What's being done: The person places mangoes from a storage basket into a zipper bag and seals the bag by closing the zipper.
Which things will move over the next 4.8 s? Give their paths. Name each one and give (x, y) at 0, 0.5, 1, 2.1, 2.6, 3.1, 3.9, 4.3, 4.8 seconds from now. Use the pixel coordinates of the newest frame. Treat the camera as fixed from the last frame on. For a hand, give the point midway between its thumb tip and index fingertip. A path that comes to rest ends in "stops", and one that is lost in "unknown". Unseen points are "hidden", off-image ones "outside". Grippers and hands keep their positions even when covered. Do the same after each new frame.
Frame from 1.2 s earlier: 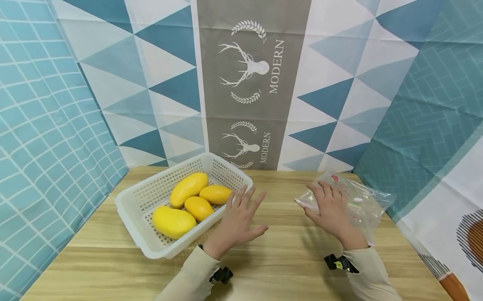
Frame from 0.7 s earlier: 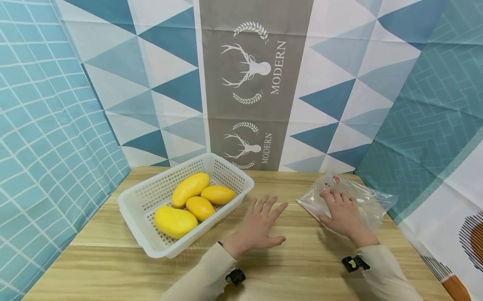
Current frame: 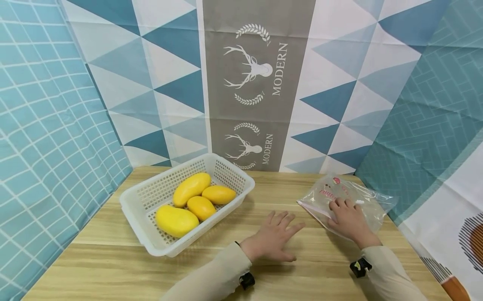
clear plastic zipper bag: (349, 208) (345, 210) (333, 214) (315, 220) (310, 220) (307, 222) (306, 222) (310, 223) (308, 226)
left hand: (298, 242) (300, 237) (299, 235) (290, 236) (287, 230) (284, 232) (276, 235) (270, 235) (261, 231)
right hand: (329, 217) (330, 212) (321, 210) (311, 210) (300, 207) (303, 215) (309, 217) (316, 216) (313, 217)

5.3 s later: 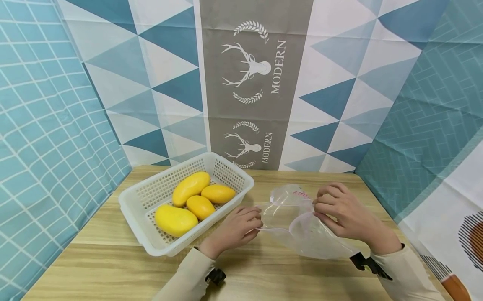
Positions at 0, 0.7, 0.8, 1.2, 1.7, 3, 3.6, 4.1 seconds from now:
left hand: (255, 231) (259, 233) (261, 234) (266, 234) (273, 224) (221, 171) (202, 168) (193, 173)

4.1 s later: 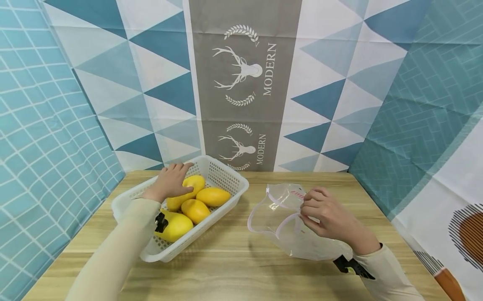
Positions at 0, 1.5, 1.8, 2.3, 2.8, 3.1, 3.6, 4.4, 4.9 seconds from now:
large long yellow mango: (186, 191) (186, 190) (187, 190) (187, 188) (189, 180) (190, 174) (197, 169) (208, 171) (216, 178)
left hand: (187, 177) (180, 190) (180, 190) (180, 187) (182, 181) (183, 176) (189, 170) (200, 173) (207, 179)

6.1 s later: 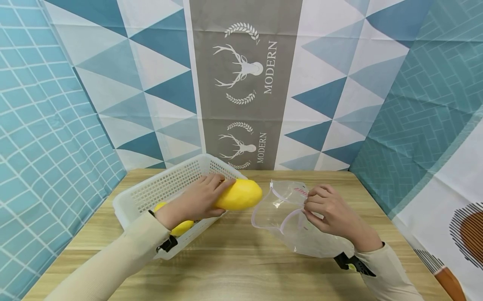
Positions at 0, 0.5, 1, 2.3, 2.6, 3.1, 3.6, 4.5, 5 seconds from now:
large long yellow mango: (235, 195) (242, 203) (251, 207) (270, 215) (275, 216) (274, 220) (274, 220) (278, 222) (281, 225)
left hand: (225, 198) (233, 204) (242, 208) (263, 216) (267, 217) (268, 221) (265, 218) (265, 212) (262, 209)
right hand: (302, 215) (300, 215) (297, 215) (292, 214) (292, 214) (289, 212) (292, 209) (297, 205) (297, 204)

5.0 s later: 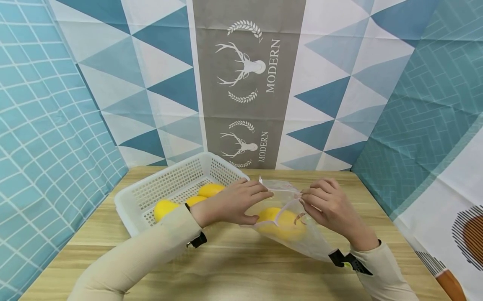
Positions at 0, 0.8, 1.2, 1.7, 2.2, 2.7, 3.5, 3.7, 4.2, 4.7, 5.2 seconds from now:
left hand: (262, 208) (257, 201) (247, 188) (234, 178) (223, 173) (215, 174) (214, 185) (214, 189) (213, 191) (210, 195) (208, 192)

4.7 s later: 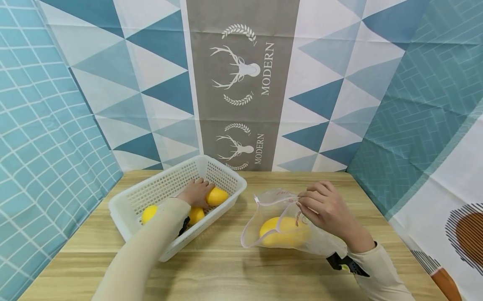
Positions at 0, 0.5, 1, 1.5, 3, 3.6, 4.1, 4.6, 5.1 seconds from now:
small orange-yellow mango: (214, 196) (211, 193) (211, 185) (210, 178) (221, 174) (232, 180) (238, 198) (245, 213) (251, 223)
left hand: (207, 198) (204, 195) (204, 187) (203, 181) (215, 176) (224, 182) (231, 199) (237, 213) (244, 223)

